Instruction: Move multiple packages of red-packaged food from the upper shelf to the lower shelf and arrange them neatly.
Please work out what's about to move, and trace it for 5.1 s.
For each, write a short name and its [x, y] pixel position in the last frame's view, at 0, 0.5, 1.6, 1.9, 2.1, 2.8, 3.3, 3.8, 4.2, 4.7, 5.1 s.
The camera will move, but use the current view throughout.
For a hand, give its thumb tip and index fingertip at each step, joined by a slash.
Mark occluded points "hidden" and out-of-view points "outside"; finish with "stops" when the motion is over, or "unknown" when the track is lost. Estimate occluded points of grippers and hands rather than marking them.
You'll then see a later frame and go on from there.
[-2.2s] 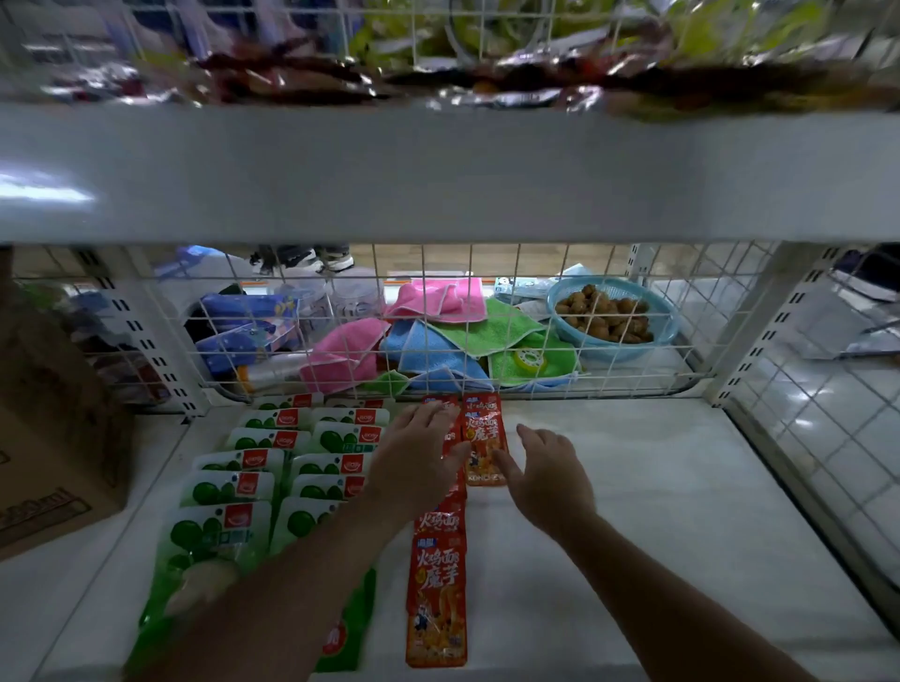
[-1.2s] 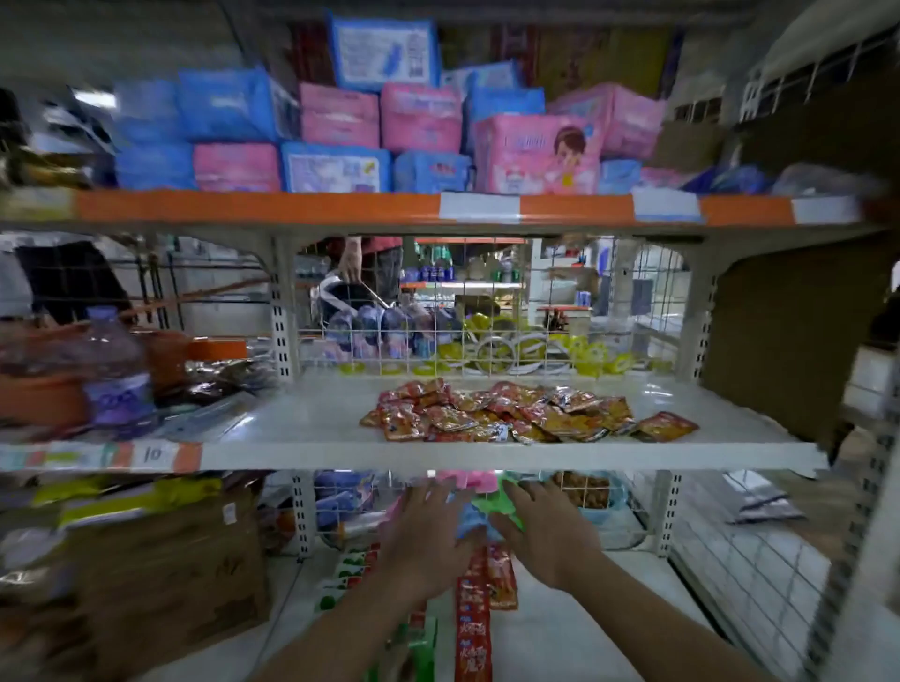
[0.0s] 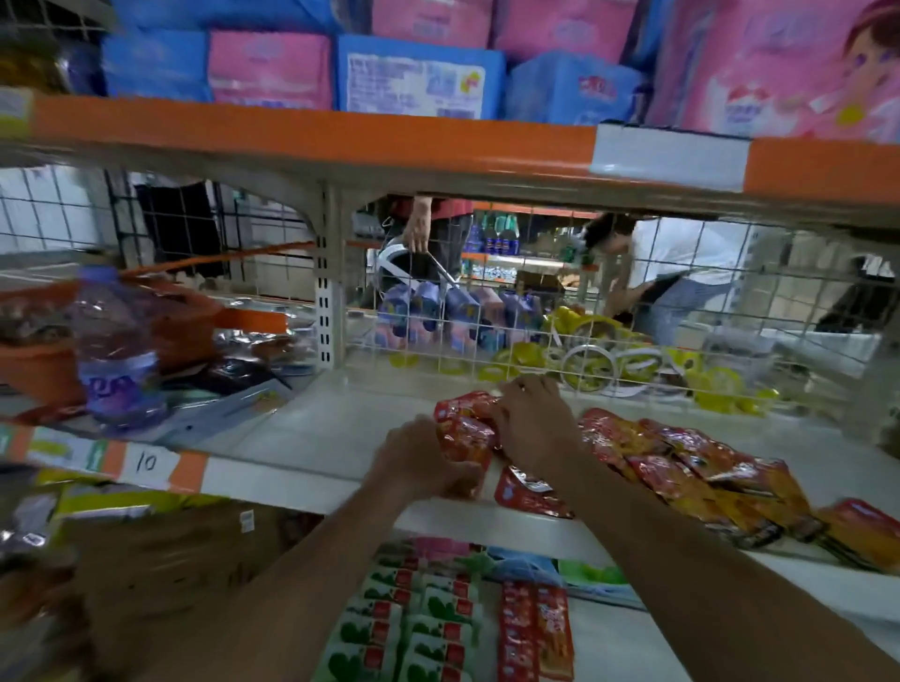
red konjac snack packet: [464, 443] [458, 441] [491, 438] [536, 479] [588, 544] outside outside [558, 677] [566, 664] [565, 663] [558, 638]
red konjac snack packet: [488, 411] [487, 407] [556, 443] [617, 479] [680, 535] outside outside [596, 660] [602, 679] [604, 680] [572, 675]
left hand: [484, 469]/[438, 435] [452, 449]/[443, 418] [482, 473]/[484, 421] [523, 517]/[524, 448] [563, 580]/[563, 501] outside outside/[555, 628] outside/[561, 636] [558, 673]/[564, 609] [559, 672]/[556, 617] [551, 662]/[544, 605]
right hand: [495, 401]/[503, 389] [497, 416]/[500, 413] [561, 477]/[581, 459] [622, 531]/[639, 501] [679, 597]/[708, 556] outside outside outside/[606, 662] outside/[611, 679] outside/[612, 678] outside/[583, 672]

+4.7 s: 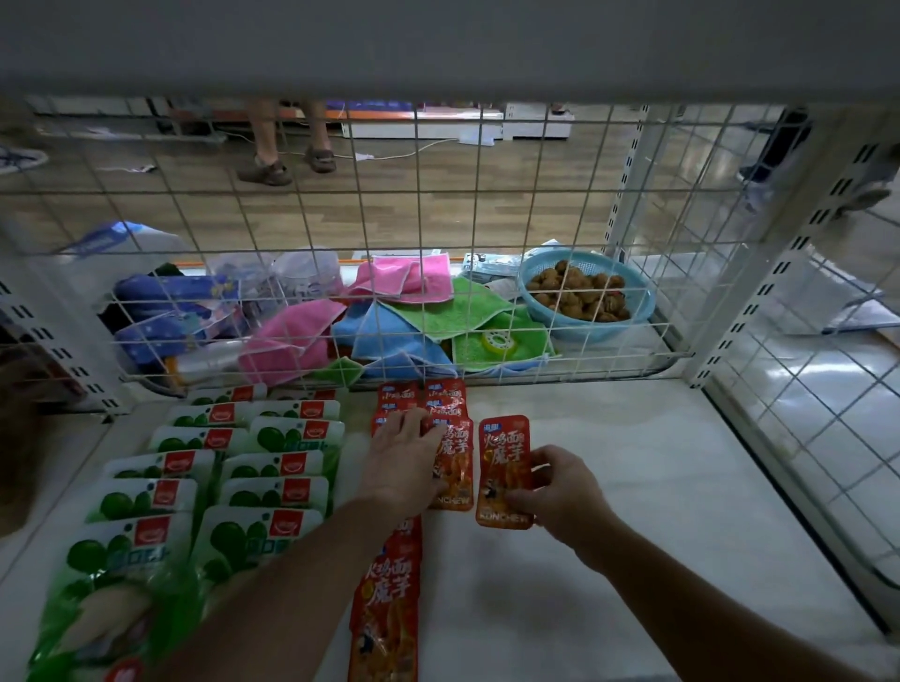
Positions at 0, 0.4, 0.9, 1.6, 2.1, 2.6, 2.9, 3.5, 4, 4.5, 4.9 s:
red konjac snack packet: [451, 464] [439, 436] stops
red konjac snack packet: [505, 471] [464, 475] [450, 493] stops
red konjac snack packet: outside outside outside outside outside outside outside outside outside [201, 20] outside
left hand: [451, 474]/[445, 412] [436, 467]/[424, 402] [409, 475]/[398, 406] [415, 482]/[401, 412] [433, 485]/[426, 388] [296, 568]/[306, 341] unknown
right hand: [503, 491]/[517, 465] [460, 493]/[479, 468] [442, 509]/[462, 458] [450, 497]/[460, 444] [425, 506]/[448, 397] [351, 604]/[426, 341] unknown

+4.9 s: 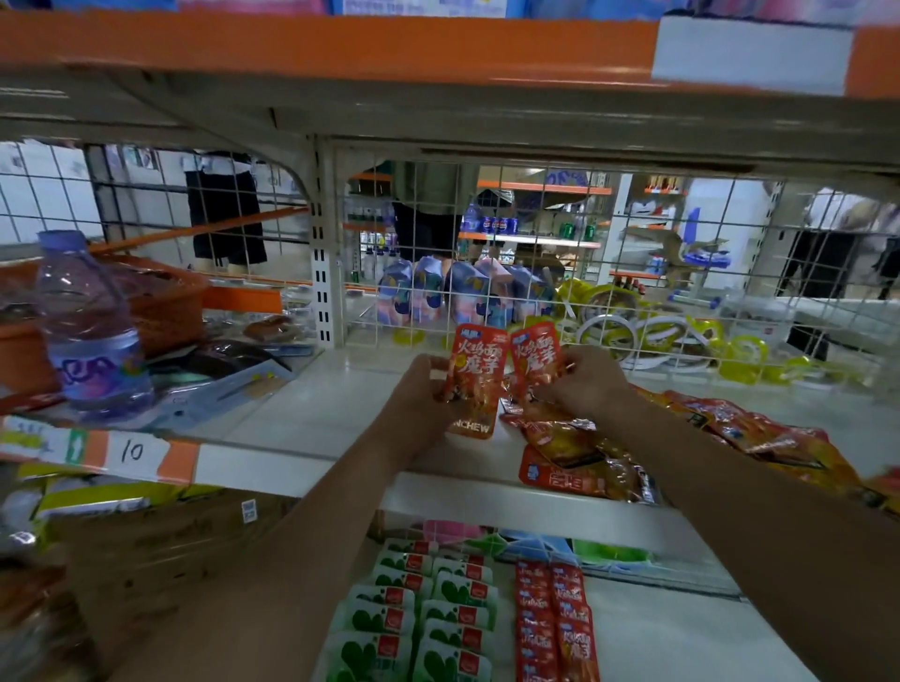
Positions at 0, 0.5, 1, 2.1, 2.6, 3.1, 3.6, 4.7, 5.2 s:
red konjac snack packet: [475, 380] [517, 396] [629, 502] [611, 672] [579, 663] [587, 680] outside [586, 653] [586, 653]
red konjac snack packet: [536, 363] [627, 394] [794, 540] outside [630, 628] [643, 649] [645, 669] outside outside
left hand: [474, 410]/[455, 372] [517, 439]/[498, 389] [628, 567]/[588, 471] outside/[586, 593] outside/[564, 597] outside/[581, 622] outside/[582, 631] [567, 680]/[554, 619] [579, 654]/[562, 603]
right hand: [528, 393]/[540, 374] [629, 444]/[622, 395] [791, 610]/[796, 549] outside/[661, 666] [622, 651]/[625, 633] [631, 670]/[641, 651] outside/[642, 667] outside [591, 678]/[606, 647]

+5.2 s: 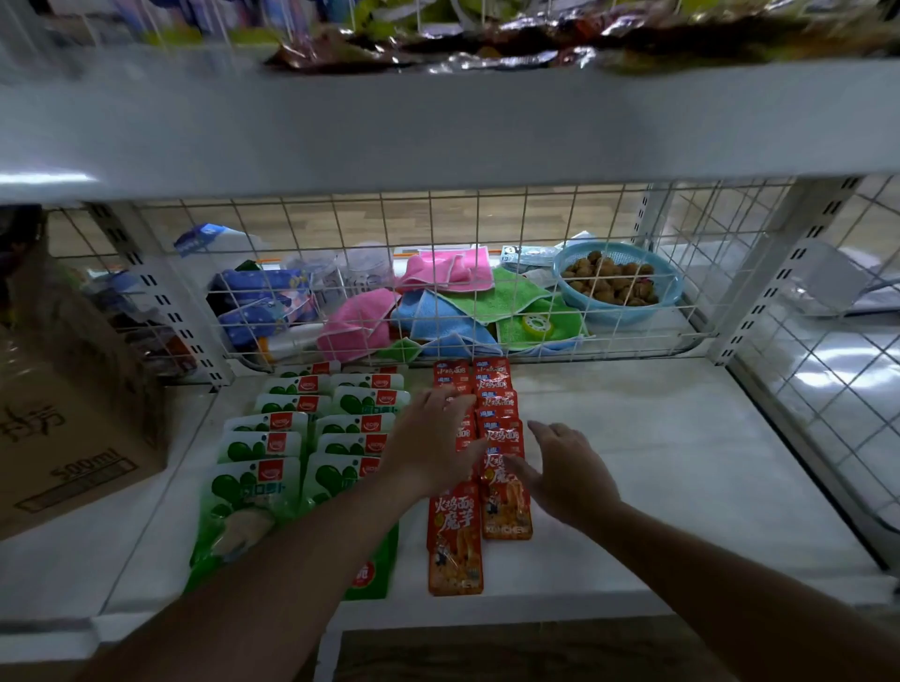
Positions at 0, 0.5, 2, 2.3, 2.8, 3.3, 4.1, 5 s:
red konjac snack packet: [332, 52] [332, 52] [332, 52] [332, 52] [334, 54] [324, 40] outside outside
left hand: [489, 433]/[472, 387] [479, 418]/[463, 365] outside outside [292, 28]/[277, 59] [338, 44]/[306, 54] outside outside
right hand: [504, 454]/[524, 422] [492, 432]/[509, 366] unknown

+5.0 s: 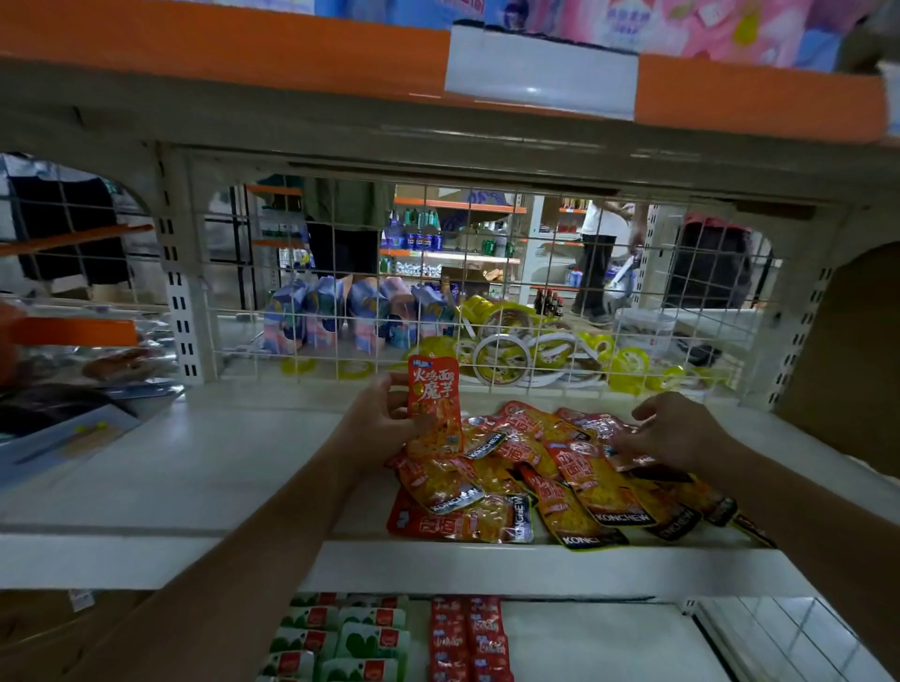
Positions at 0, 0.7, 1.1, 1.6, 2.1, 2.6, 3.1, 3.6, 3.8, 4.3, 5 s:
red konjac snack packet: [435, 405] [462, 393] [480, 404] [489, 512] outside outside outside outside outside outside outside
red konjac snack packet: [605, 429] [605, 377] [562, 400] [602, 508] outside outside outside outside outside outside outside
left hand: [438, 419]/[422, 383] [461, 412]/[456, 367] [476, 444]/[467, 379] [480, 548]/[457, 446] outside/[461, 667] outside/[463, 662] outside outside outside outside outside
right hand: [605, 441]/[636, 418] [605, 408]/[611, 382] [568, 444]/[577, 410] [609, 568]/[630, 522] outside outside outside outside outside outside outside

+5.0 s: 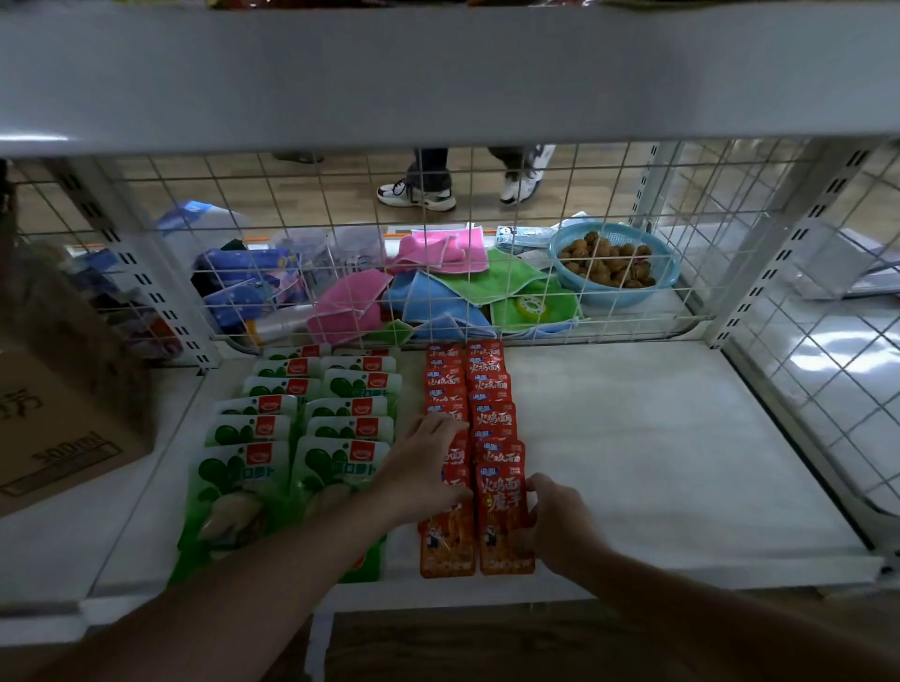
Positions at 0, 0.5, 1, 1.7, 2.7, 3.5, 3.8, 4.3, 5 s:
red konjac snack packet: [503, 509] [500, 486] stops
red and yellow Konchew packet: outside outside outside outside outside outside outside outside [634, 324]
left hand: [478, 485]/[466, 414] [492, 447]/[471, 390] [504, 395]/[480, 325] unknown
right hand: [506, 527]/[515, 493] [506, 460]/[536, 411] [521, 397]/[548, 327] unknown

